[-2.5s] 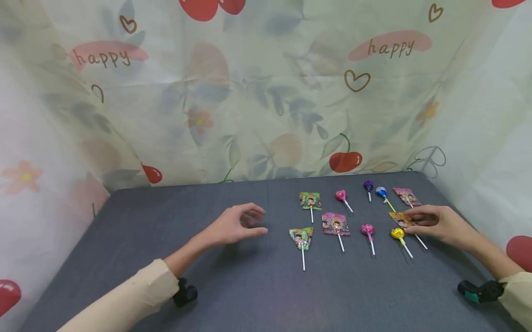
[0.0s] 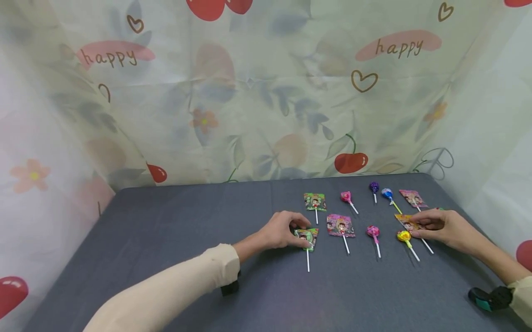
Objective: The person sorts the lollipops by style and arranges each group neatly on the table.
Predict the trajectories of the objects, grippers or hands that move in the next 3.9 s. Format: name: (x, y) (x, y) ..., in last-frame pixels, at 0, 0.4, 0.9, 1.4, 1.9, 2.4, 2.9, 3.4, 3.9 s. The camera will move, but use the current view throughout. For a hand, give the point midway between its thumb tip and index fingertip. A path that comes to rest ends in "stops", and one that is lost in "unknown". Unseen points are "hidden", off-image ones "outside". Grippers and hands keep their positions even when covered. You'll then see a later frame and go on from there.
green flat-wrapped lollipop: (307, 241) (307, 240) (308, 241) (309, 241) (309, 240) (306, 238) (293, 228) (254, 221) (220, 216)
left hand: (309, 233) (309, 234) (310, 234) (312, 235) (312, 235) (310, 232) (295, 222) (257, 215) (225, 212)

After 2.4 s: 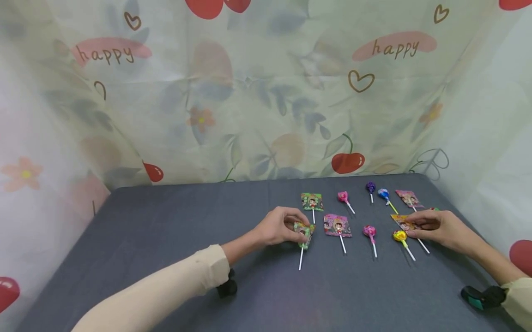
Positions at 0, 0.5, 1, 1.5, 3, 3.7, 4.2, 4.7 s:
green flat-wrapped lollipop: (303, 237) (290, 227) (251, 221) (217, 216) (179, 217) stops
left hand: (307, 231) (292, 221) (254, 214) (222, 211) (184, 211) stops

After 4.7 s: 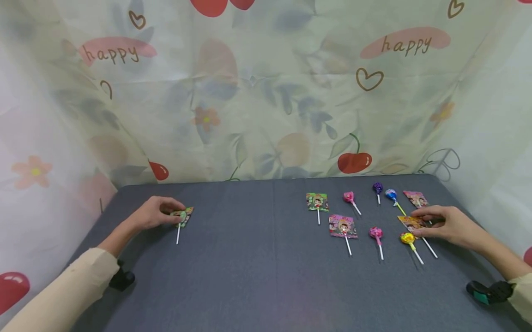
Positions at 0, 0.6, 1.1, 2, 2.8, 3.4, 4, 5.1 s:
orange flat-wrapped lollipop: (412, 225) (413, 225) (415, 225) (417, 216) (355, 200) (292, 205) (249, 210) (208, 218)
right hand: (409, 221) (408, 222) (408, 223) (411, 209) (352, 193) (291, 198) (251, 203) (211, 209)

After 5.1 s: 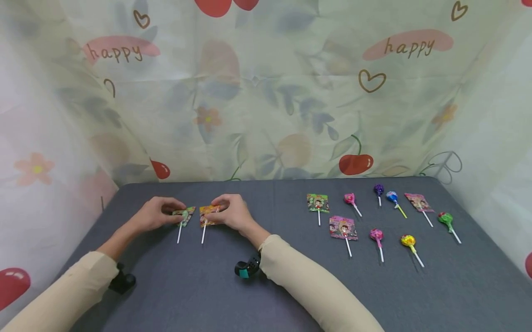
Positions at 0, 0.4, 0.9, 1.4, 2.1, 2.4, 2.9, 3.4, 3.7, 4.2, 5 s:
right hand: (212, 209) (207, 209) (207, 210) (207, 210) (226, 191) (253, 181) (321, 179) (346, 198) (344, 205) (326, 199) (314, 199)

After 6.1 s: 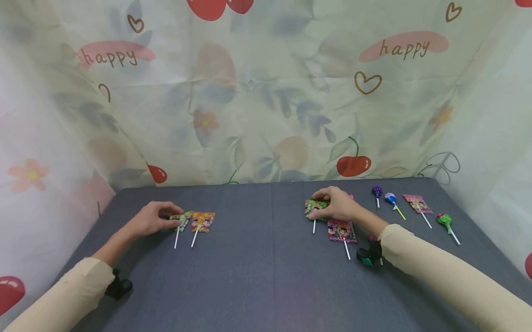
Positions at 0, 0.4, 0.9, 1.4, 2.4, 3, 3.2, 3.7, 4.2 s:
green flat-wrapped lollipop: (316, 210) (317, 212) (316, 211) (317, 205) (298, 204) (269, 207) (258, 208) (235, 216) (226, 219)
right hand: (309, 205) (310, 208) (310, 206) (310, 199) (296, 196) (269, 199) (258, 201) (236, 208) (227, 211)

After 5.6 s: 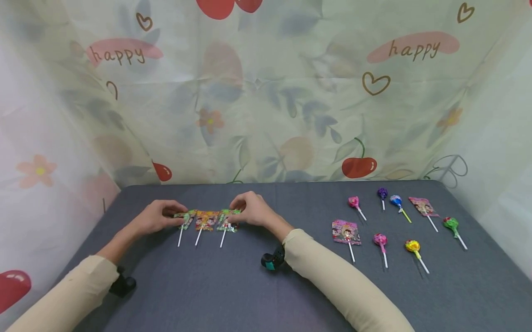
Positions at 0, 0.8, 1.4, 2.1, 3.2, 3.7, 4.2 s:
right hand: (230, 212) (249, 198) (306, 190) (339, 210) (341, 226) stops

